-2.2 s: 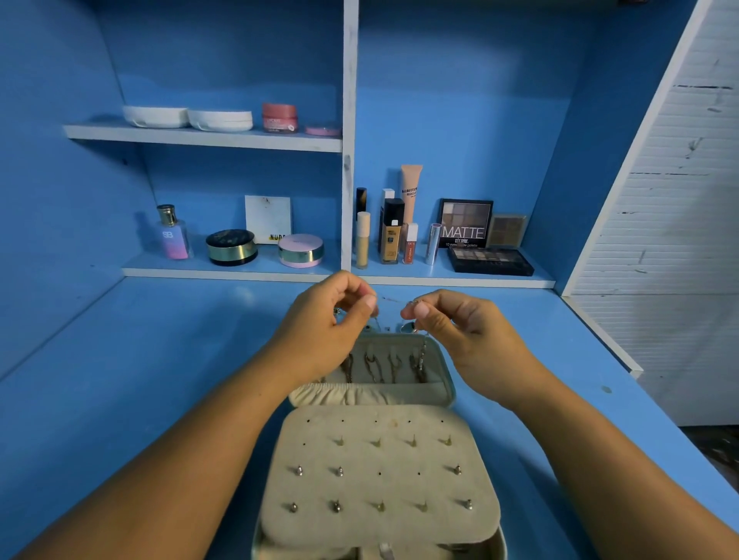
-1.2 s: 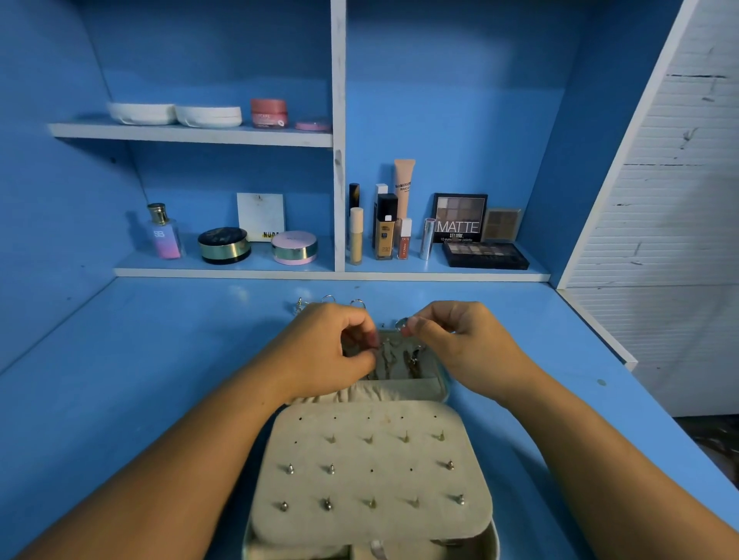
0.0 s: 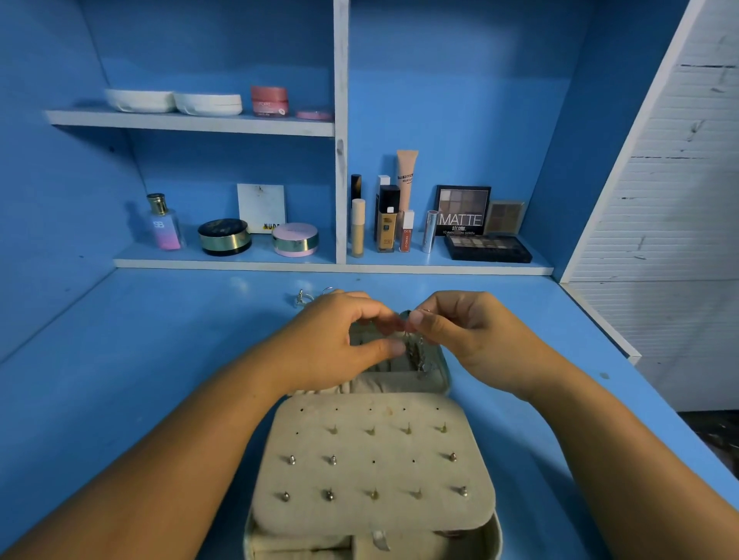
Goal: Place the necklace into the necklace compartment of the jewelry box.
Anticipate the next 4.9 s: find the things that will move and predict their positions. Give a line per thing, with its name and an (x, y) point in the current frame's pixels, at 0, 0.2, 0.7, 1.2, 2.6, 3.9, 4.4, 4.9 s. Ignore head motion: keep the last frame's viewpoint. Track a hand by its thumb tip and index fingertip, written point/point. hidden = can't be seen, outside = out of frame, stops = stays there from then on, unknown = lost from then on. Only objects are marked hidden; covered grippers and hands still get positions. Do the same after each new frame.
mint jewelry box with cream lining: (373, 453) (373, 453) (373, 453) (375, 450) (372, 430) stops
thin silver necklace: (406, 335) (406, 337) (392, 347) (383, 348) (396, 331) (397, 325) (392, 347) (392, 347)
left hand: (406, 342)/(411, 324) (404, 340)/(414, 335) (385, 357)/(388, 356) (358, 332)/(372, 322) (380, 333)/(379, 274) stops
right hand: (406, 311)/(409, 333) (406, 315)/(400, 335) (391, 321)/(400, 334) (387, 322)/(389, 334) (400, 351)/(405, 323) (393, 368)/(405, 371) (415, 347)/(414, 317) (419, 382)/(407, 353)

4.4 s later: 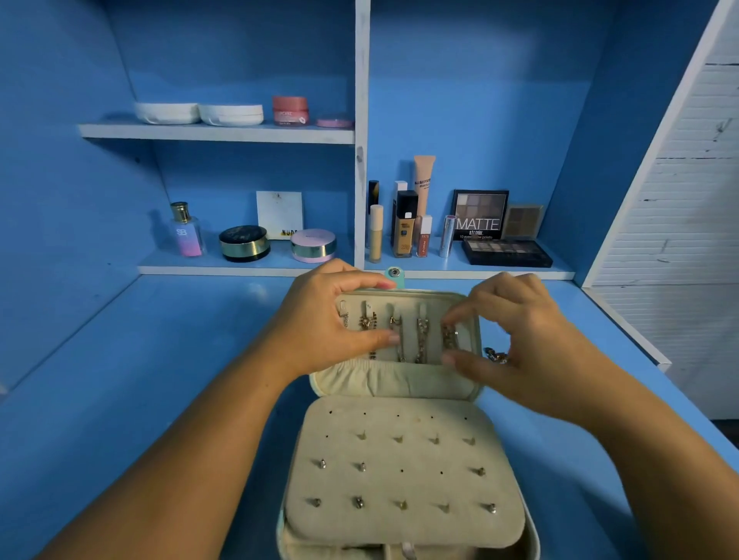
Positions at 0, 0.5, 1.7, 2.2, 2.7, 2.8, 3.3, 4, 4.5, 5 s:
gold chain necklace: (495, 356) (495, 356) (475, 322) (429, 317) (399, 313) (397, 313) (389, 327) (388, 348) (397, 338) (387, 334)
left hand: (402, 339)/(398, 282) (401, 339)/(397, 281) (369, 295)/(370, 275) (415, 336)/(419, 335) (370, 314)/(375, 314) (368, 315)/(372, 316) (365, 318)/(365, 318) (378, 338)/(386, 339) (409, 351)/(400, 349) (398, 331)/(379, 338)
right hand: (440, 354)/(438, 324) (445, 389)/(432, 360) (471, 301)/(460, 288) (434, 305)/(433, 285) (431, 314)/(415, 309) (432, 312)/(419, 308) (422, 319)/(414, 312) (404, 336)/(400, 332) (404, 327)/(399, 326) (386, 356)/(389, 356)

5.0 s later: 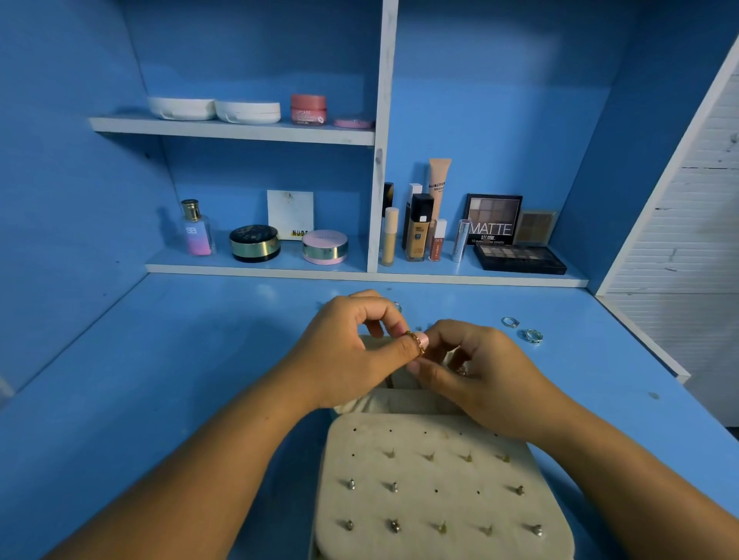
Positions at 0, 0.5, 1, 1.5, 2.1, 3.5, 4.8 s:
mint jewelry box with cream lining: (438, 460) (438, 460) (438, 460) (434, 452) (440, 434) (442, 436) (444, 474)
gold chain necklace: (417, 344) (412, 358) (404, 363) (416, 347) stops
left hand: (422, 339)/(404, 347) (406, 332)/(398, 343) (373, 326)/(373, 323) (371, 307)/(381, 307) (395, 321)/(400, 273) (398, 342)/(398, 281) (343, 457)/(339, 348)
right hand: (410, 365)/(413, 365) (419, 334)/(433, 350) (411, 346)/(432, 351) (449, 344)/(441, 329) (433, 389)/(427, 359) (463, 395)/(454, 287) (541, 463)/(466, 362)

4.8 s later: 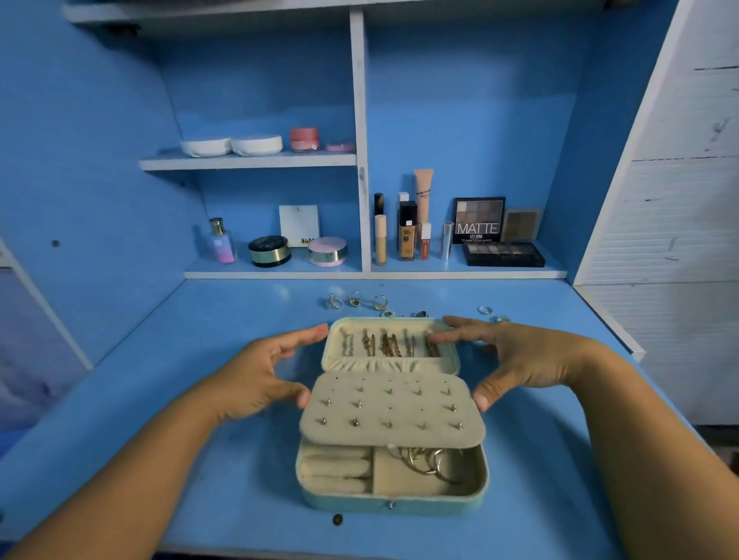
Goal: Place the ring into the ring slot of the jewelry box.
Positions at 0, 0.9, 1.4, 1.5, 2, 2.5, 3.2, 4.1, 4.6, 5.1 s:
ornate silver ring: (334, 301) (334, 301) (334, 301) (334, 301) (334, 301) (334, 301) (337, 298) (334, 390) (339, 401) (335, 394)
silver ring with dark stone: (421, 314) (421, 314) (421, 314) (421, 314) (419, 310) (430, 297) (461, 321) (454, 328) stops
left hand: (318, 405)/(327, 331) (331, 345)/(332, 335) (332, 348)/(331, 323) (332, 349)/(331, 323) (297, 350)/(297, 324) (301, 348)/(299, 324) (336, 301)/(342, 286) (336, 375)/(334, 390) (354, 379)/(348, 388) (348, 382)/(344, 380)
right hand: (470, 411)/(423, 338) (432, 354)/(427, 312) (422, 367)/(434, 313) (420, 367)/(433, 313) (415, 304)/(440, 321) (438, 284)/(440, 292) (463, 317)/(458, 321) (457, 319)/(452, 320) stops

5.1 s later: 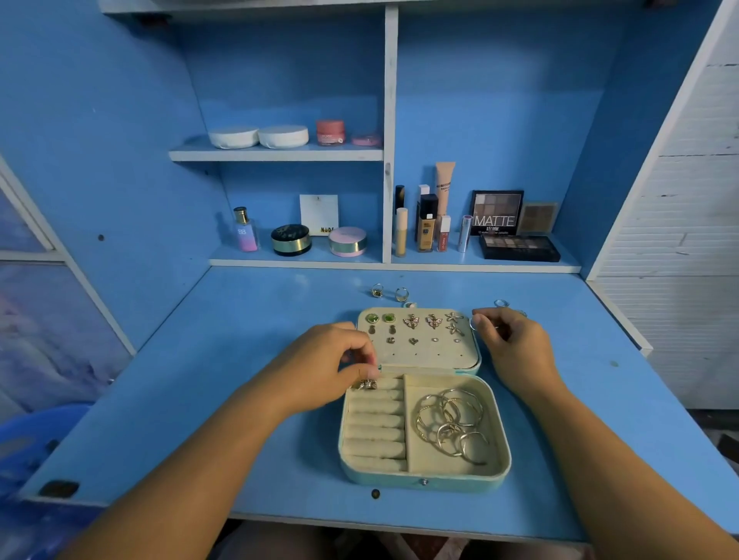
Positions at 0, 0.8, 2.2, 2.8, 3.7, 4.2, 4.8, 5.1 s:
silver ring with dark stone: (475, 322) (476, 319) (382, 400) (388, 397) stops
large jeweled silver ring: (376, 292) (376, 292) (376, 292) (376, 292) (375, 291) (363, 285) (352, 398) (356, 405)
wide silver band ring: (517, 315) (517, 315) (517, 315) (501, 318) (478, 322) stops
left hand: (379, 372)/(376, 371) (345, 367)/(338, 340) (341, 367)/(338, 338) (341, 363)/(341, 333) (370, 292)/(370, 285) (361, 277)/(363, 283) (370, 410)/(355, 400) (383, 428)/(367, 410)
right hand: (477, 315)/(473, 316) (470, 317)/(473, 313) (382, 404)/(379, 406) (514, 308)/(530, 308) (477, 324)/(481, 317) stops

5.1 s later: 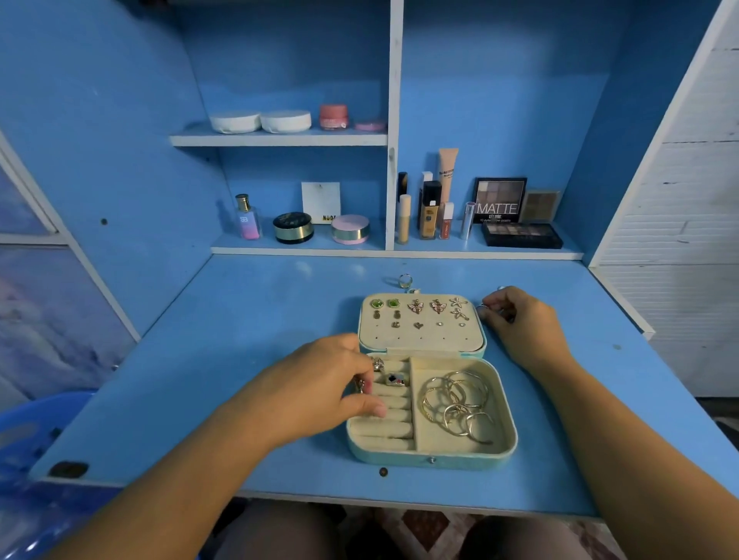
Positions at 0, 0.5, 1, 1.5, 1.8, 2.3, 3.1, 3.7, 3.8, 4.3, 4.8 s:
wide silver band ring: (479, 307) (480, 306) (481, 305) (443, 337) (390, 402) (385, 408) (386, 409) (393, 406) stops
thin silver ring: (502, 289) (502, 289) (502, 289) (502, 289) (502, 289) (502, 289) (502, 289) (499, 297) (498, 298) (495, 305) (483, 313)
left hand: (390, 408)/(373, 391) (380, 384)/(366, 394) (360, 353)/(353, 348) (346, 357)/(337, 326) (344, 358)/(337, 326) (343, 358)/(337, 326) (344, 356)/(336, 325) (342, 357)/(339, 327) (343, 356)/(338, 326) (347, 355)/(342, 329) (386, 278)/(386, 275)
right hand: (479, 310)/(484, 305) (480, 308)/(484, 304) (480, 307)/(484, 303) (440, 345)/(445, 338) (392, 410)/(391, 398) (390, 412)/(388, 412) (400, 415)/(385, 413) (502, 284)/(503, 281) (506, 285)/(517, 283) (492, 305)/(497, 303) (487, 315)/(486, 308)

